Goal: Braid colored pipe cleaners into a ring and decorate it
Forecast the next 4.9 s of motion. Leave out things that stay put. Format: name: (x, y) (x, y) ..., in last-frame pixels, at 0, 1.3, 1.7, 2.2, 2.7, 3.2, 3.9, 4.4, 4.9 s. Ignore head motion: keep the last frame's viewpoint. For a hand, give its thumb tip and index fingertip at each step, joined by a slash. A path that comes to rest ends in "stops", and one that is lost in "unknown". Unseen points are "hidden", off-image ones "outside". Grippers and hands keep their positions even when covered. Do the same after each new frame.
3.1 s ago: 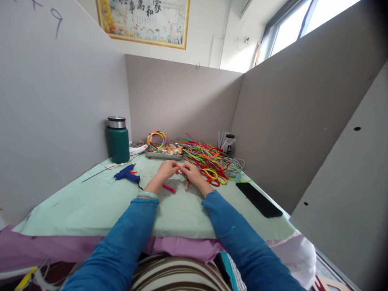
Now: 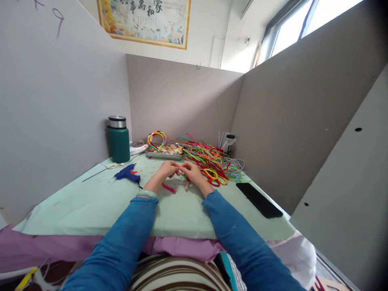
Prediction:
left hand: (180, 170)/(179, 172) (186, 169)/(182, 174) (188, 170)/(184, 176) (186, 175)/(181, 179) (186, 175)/(181, 179) (184, 178)/(181, 181) (183, 169)/(182, 173) stops
right hand: (180, 168)/(181, 169) (185, 162)/(187, 168) (184, 163)/(186, 169) (181, 166)/(183, 172) (181, 166)/(183, 172) (180, 168)/(182, 174) (185, 163)/(188, 169) stops

